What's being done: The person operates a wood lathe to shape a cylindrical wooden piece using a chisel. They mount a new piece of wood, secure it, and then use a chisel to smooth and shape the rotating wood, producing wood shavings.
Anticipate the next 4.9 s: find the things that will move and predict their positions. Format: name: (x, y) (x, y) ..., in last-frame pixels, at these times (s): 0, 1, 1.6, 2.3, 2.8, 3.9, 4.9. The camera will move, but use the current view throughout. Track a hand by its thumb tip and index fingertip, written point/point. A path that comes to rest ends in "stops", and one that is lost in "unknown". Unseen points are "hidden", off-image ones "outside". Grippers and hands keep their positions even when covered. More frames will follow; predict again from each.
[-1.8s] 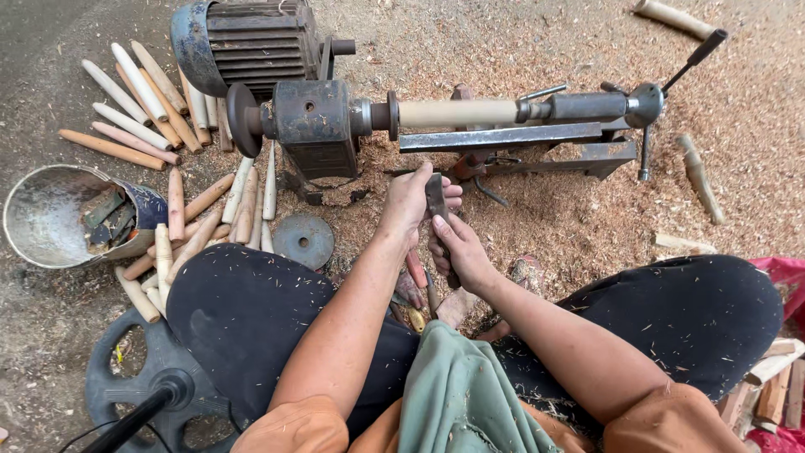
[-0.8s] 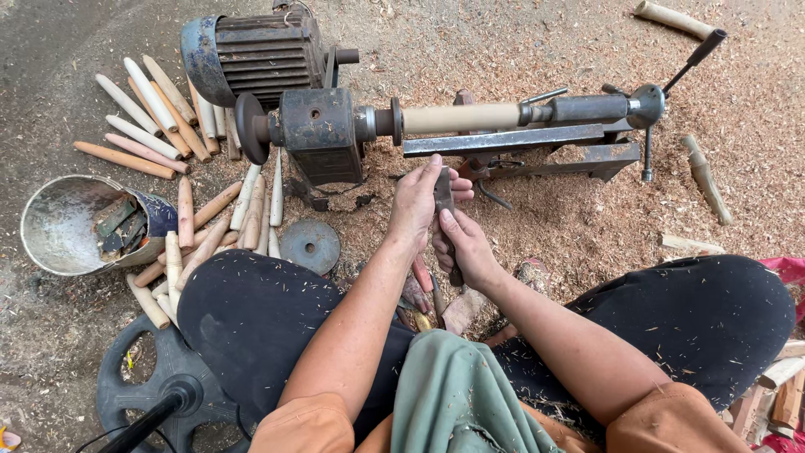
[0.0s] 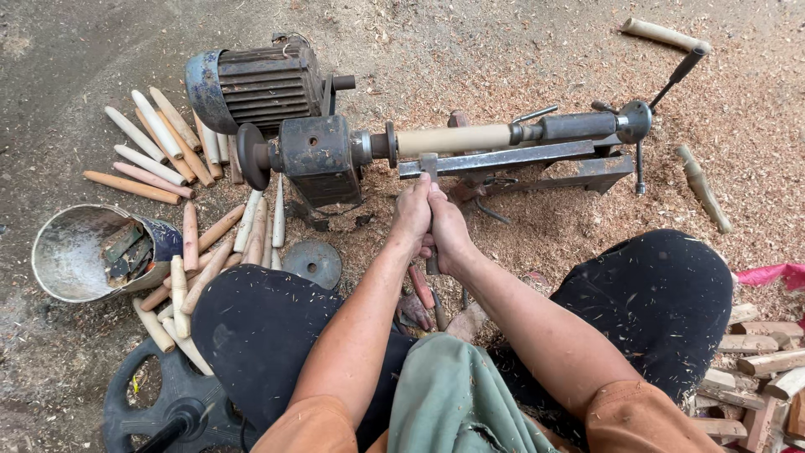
flat dark metal chisel: (431, 214) (424, 213) (467, 208) (475, 204) (461, 207) (473, 204) (483, 208)
left hand: (421, 175)/(440, 195) (413, 176)/(431, 194) (455, 170)/(472, 193) (462, 167)/(480, 185) (446, 171)/(462, 187) (459, 169)/(475, 191) (470, 164)/(480, 188)
right hand: (434, 184)/(416, 205) (425, 187)/(407, 200) (469, 183)/(452, 201) (479, 179)/(461, 201) (464, 178)/(444, 206) (477, 173)/(459, 200) (486, 171)/(472, 201)

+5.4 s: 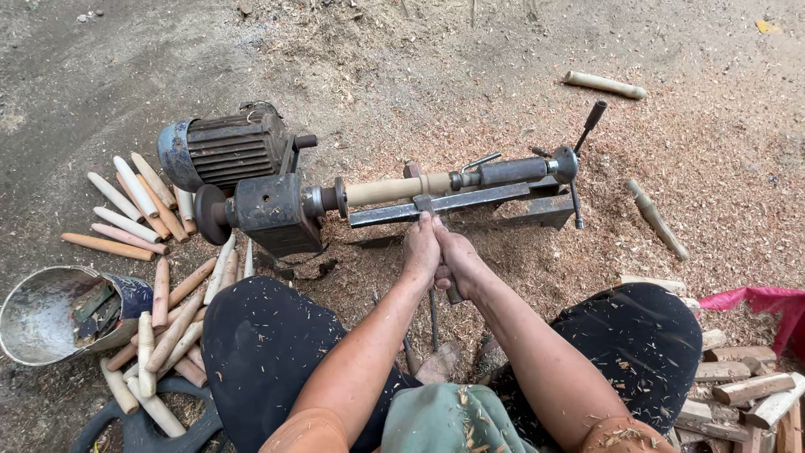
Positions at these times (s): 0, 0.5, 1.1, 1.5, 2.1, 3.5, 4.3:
right hand: (437, 218)/(422, 244) (433, 216)/(422, 241) (436, 215)/(423, 243) (439, 214)/(426, 242) (440, 214)/(430, 240) (446, 212)/(434, 239) (444, 211)/(439, 240)

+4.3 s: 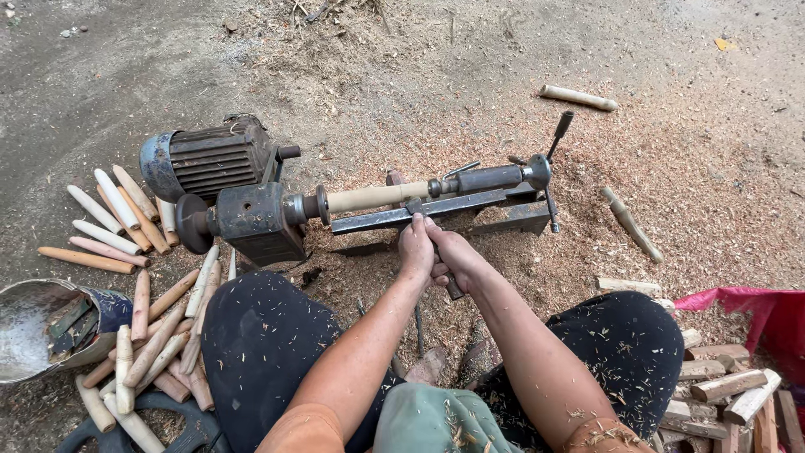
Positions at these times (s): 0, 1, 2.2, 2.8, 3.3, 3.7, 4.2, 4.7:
flat dark metal chisel: (435, 248) (424, 253) (438, 257) (438, 250) (441, 247) (430, 252) (403, 261) (393, 266)
left hand: (416, 215)/(434, 230) (407, 213)/(424, 235) (418, 216)/(432, 234) (420, 213)/(435, 232) (423, 211)/(439, 230) (414, 212)/(429, 236) (390, 222)/(405, 243) (381, 227)/(398, 246)
right hand: (428, 220)/(423, 249) (420, 225)/(412, 251) (432, 225)/(423, 252) (432, 223)/(424, 246) (434, 218)/(429, 242) (424, 221)/(420, 248) (398, 231)/(391, 257) (389, 236)/(381, 266)

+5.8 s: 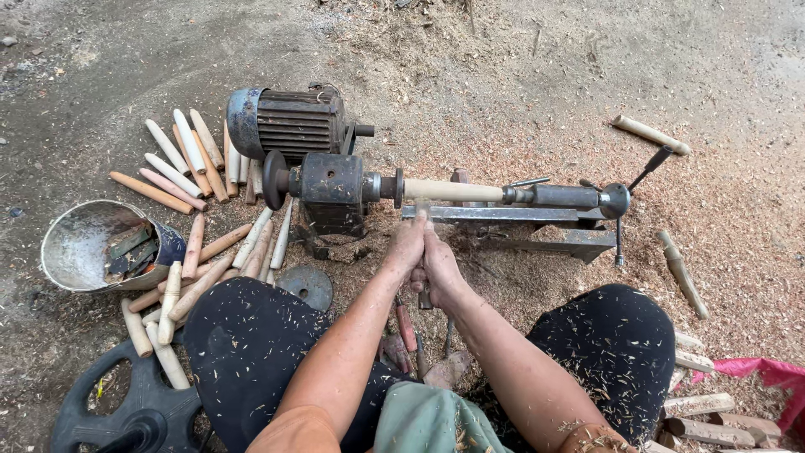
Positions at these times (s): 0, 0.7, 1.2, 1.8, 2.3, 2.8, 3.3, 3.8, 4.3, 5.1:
flat dark metal chisel: (423, 254) (412, 255) (410, 257) (410, 251) (406, 248) (421, 252) (419, 252) (411, 253) (406, 253) (421, 251)
right hand: (429, 223)/(409, 249) (422, 223)/(404, 244) (418, 223)/(398, 238) (422, 220)/(399, 238) (418, 219)/(397, 234) (431, 219)/(407, 236) (432, 221)/(411, 234) (420, 218)/(398, 238) (417, 216)/(392, 233) (429, 225)/(411, 242)

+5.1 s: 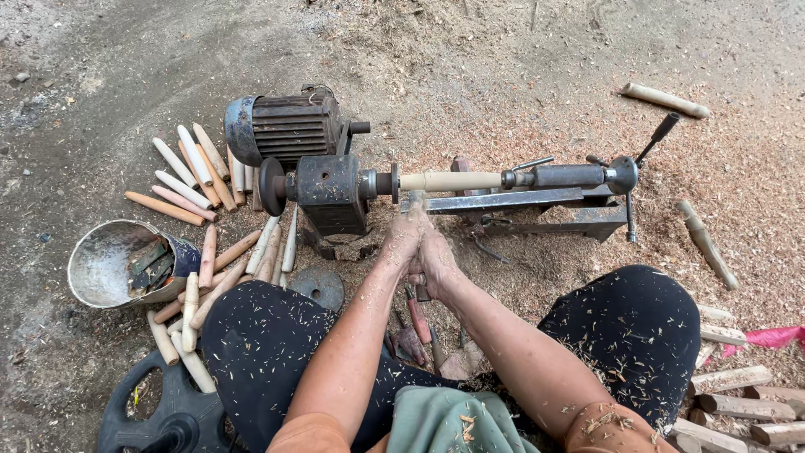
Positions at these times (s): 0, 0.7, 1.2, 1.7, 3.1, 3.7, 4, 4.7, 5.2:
flat dark metal chisel: (420, 245) (426, 247) (430, 251) (436, 248) (459, 243) (465, 246) (467, 242) (473, 251) (479, 247)
left hand: (416, 208)/(425, 232) (418, 207)/(429, 229) (422, 209)/(433, 230) (429, 208)/(440, 231) (450, 198)/(458, 229) (455, 201)/(463, 228) (459, 203)/(466, 227) (463, 209)/(475, 230) (468, 206)/(481, 229)
right hand: (424, 219)/(408, 237) (427, 216)/(410, 241) (434, 223)/(417, 245) (441, 218)/(423, 244) (465, 212)/(444, 235) (467, 216)/(451, 237) (472, 211)/(459, 239) (478, 220)/(463, 246) (486, 217)/(468, 241)

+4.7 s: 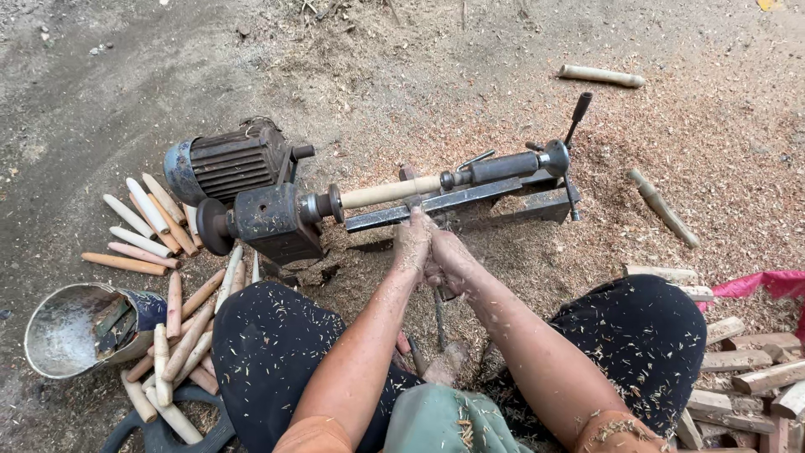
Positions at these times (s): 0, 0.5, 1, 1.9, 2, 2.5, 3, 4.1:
flat dark metal chisel: (430, 247) (435, 242) (438, 237) (446, 231) (446, 228) (449, 231) (459, 233) (402, 248)
left hand: (415, 206)/(431, 225) (418, 203)/(436, 222) (421, 197)/(435, 220) (431, 193)/(445, 215) (432, 193)/(446, 216) (434, 193)/(447, 219) (437, 192)/(455, 216) (389, 208)/(406, 233)
right hand: (427, 216)/(418, 243) (433, 211)/(421, 238) (436, 209)/(425, 232) (446, 201)/(436, 225) (447, 197)/(437, 225) (450, 202)/(440, 223) (453, 203)/(447, 224) (397, 223)/(392, 245)

